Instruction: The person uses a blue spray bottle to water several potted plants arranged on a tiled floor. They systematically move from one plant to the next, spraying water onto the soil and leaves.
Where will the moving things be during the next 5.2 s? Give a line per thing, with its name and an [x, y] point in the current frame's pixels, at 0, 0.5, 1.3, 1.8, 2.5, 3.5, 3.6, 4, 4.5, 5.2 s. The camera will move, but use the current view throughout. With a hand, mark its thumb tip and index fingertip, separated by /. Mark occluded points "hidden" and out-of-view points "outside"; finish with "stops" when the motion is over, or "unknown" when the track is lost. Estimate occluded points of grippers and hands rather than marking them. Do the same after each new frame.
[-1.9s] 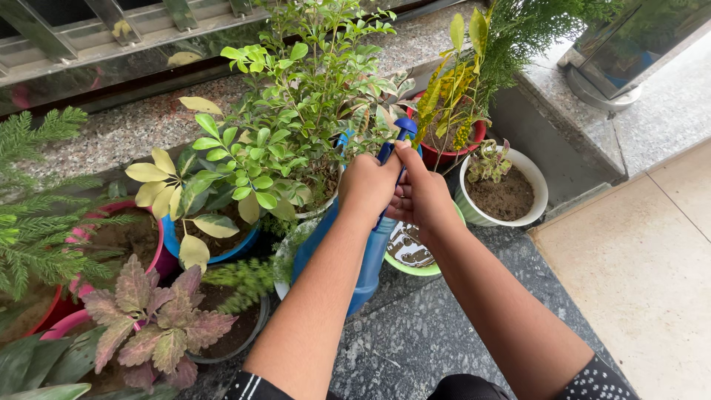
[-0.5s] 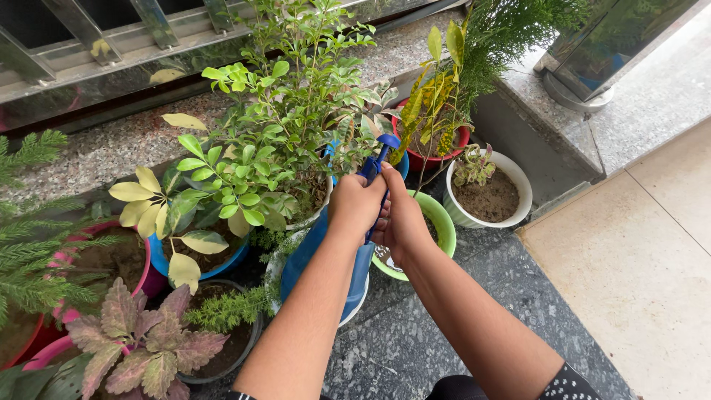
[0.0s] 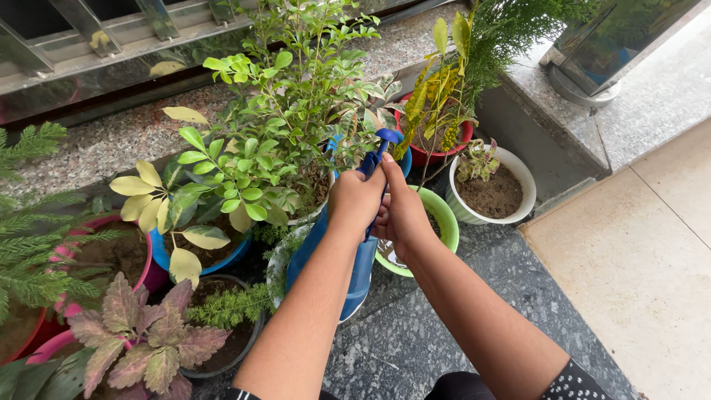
blue spray bottle: [349, 238] [347, 238] [399, 253] [402, 247] [411, 238] [420, 249] [420, 249] [413, 252] [413, 258] [420, 281]
left hand: [386, 162]/[382, 195] [380, 159]/[376, 194] [391, 161]/[403, 192] [388, 155]/[400, 184] [394, 149]/[408, 175] [414, 163]/[420, 185] [411, 163]/[419, 185] [398, 172]/[407, 192] [395, 177]/[407, 195] [429, 205]/[435, 229]
right hand: [390, 159]/[373, 193] [383, 152]/[375, 186] [394, 159]/[395, 190] [392, 153]/[396, 183] [400, 148]/[401, 178] [418, 158]/[413, 186] [416, 159]/[413, 188] [400, 167]/[403, 194] [397, 176]/[403, 205] [442, 205]/[432, 234]

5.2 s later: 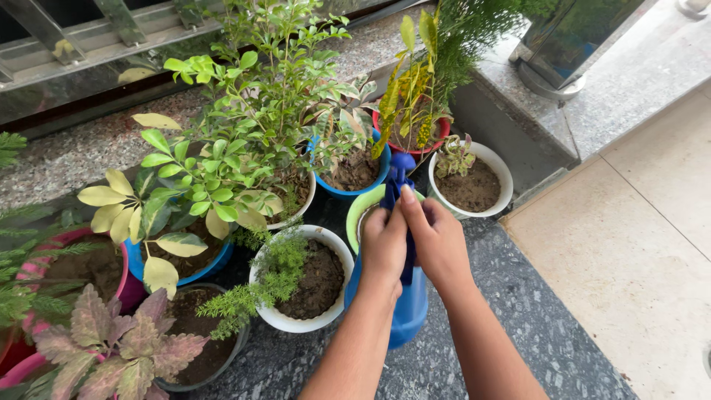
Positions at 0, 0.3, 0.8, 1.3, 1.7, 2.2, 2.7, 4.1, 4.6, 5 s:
blue spray bottle: [400, 270] [396, 288] [392, 301] [393, 302] [391, 304] [394, 299] [397, 289] [398, 276] [381, 231] [378, 232]
left hand: [403, 196]/[412, 219] [389, 218]/[400, 242] [394, 233]/[401, 265] [404, 247]/[406, 268] [403, 254]/[407, 270] [398, 238]/[406, 257] [397, 227]/[406, 251] [394, 212]/[402, 236] [356, 158]/[377, 184] [351, 160]/[367, 179]
right hand: [416, 195]/[410, 225] [457, 247]/[434, 263] [474, 220]/[417, 243] [431, 223]/[435, 234] [406, 240]/[407, 281] [400, 227]/[401, 269] [402, 219]/[404, 262] [398, 204]/[399, 244] [354, 152]/[379, 203] [346, 157]/[371, 197]

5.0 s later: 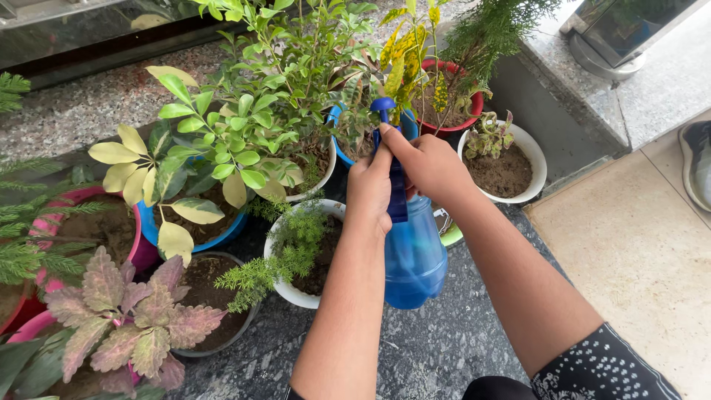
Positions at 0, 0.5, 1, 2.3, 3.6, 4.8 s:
blue spray bottle: [409, 218] [409, 218] [411, 217] [412, 217] [397, 222] [216, 379]
left hand: [387, 134]/[402, 157] [385, 132]/[401, 153] [385, 131]/[401, 151] [389, 127]/[407, 154] [391, 147]/[404, 172] [188, 293]/[228, 324]
right hand: [384, 130]/[404, 178] [382, 130]/[402, 175] [384, 127]/[403, 174] [390, 122]/[408, 170] [383, 137]/[410, 182] [182, 274]/[251, 304]

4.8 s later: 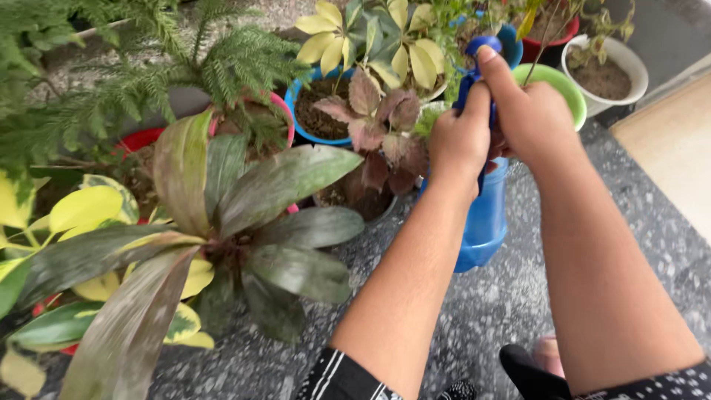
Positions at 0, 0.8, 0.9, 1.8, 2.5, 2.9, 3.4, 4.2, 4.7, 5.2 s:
blue spray bottle: [475, 178] [416, 219] [416, 215] [410, 221] [415, 226] [421, 229] [413, 230] stops
left hand: [481, 82]/[493, 124] [444, 151]/[429, 187] [446, 151]/[428, 186] [439, 166]/[426, 187] [444, 171]/[430, 191] [446, 172]/[433, 194] [437, 176]/[426, 193] [434, 171]/[420, 199] [436, 178]/[425, 198] [436, 170]/[427, 198]
right hand: [488, 57]/[497, 118] [454, 142]/[444, 182] [456, 143]/[443, 179] [440, 162]/[431, 184] [445, 166]/[437, 189] [447, 167]/[441, 194] [439, 170]/[434, 195] [437, 164]/[432, 201] [440, 172]/[434, 205] [441, 163]/[435, 198]

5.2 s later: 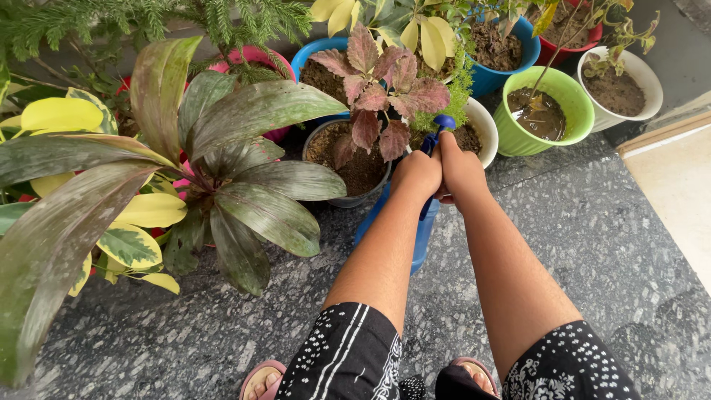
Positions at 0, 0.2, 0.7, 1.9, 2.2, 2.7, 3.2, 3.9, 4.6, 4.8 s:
blue spray bottle: [410, 204] [407, 205] [410, 202] [420, 196] [421, 196] [423, 195] [418, 196] [407, 203] [407, 168] [413, 171]
left hand: [441, 142]/[428, 172] [440, 146]/[427, 172] [438, 134]/[424, 165] [432, 125]/[424, 143] [431, 126]/[427, 144] [430, 123]/[424, 139] [430, 123]/[426, 136] [426, 127]/[415, 139] [389, 94]/[385, 111] [398, 88]/[379, 101]
right hand: [447, 133]/[435, 170] [444, 137]/[435, 171] [441, 124]/[435, 165] [441, 116]/[437, 154] [438, 116]/[438, 152] [439, 114]/[441, 150] [436, 116]/[433, 151] [436, 114]/[431, 154] [411, 85]/[406, 101] [397, 86]/[403, 89]

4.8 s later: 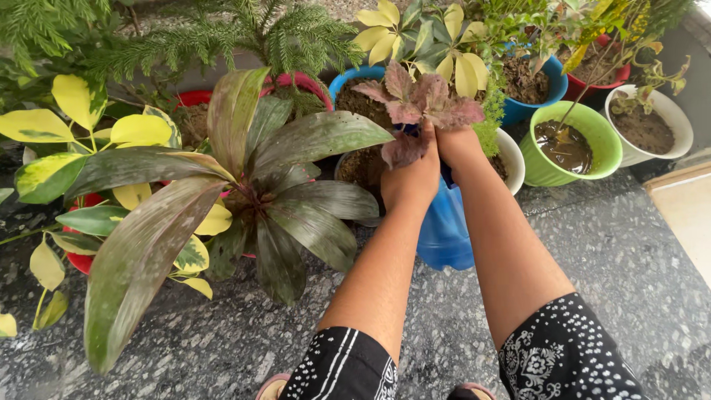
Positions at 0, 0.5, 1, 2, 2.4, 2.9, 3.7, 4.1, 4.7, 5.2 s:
left hand: [430, 120]/[409, 130] [492, 131]/[456, 130] [499, 130]/[451, 110] [476, 128]/[435, 113] [474, 135]/[439, 121] [476, 137]/[437, 123] [475, 139]/[436, 125] [476, 139]/[439, 134] [479, 139]/[447, 131] [478, 141]/[448, 138]
right hand: [427, 117]/[432, 119] [436, 119]/[442, 113] [435, 128]/[439, 110] [435, 106]/[435, 134] [437, 111]/[437, 138] [436, 115]/[437, 140] [440, 118]/[441, 143] [439, 121]/[441, 144] [444, 123]/[445, 141] [446, 126]/[448, 142]

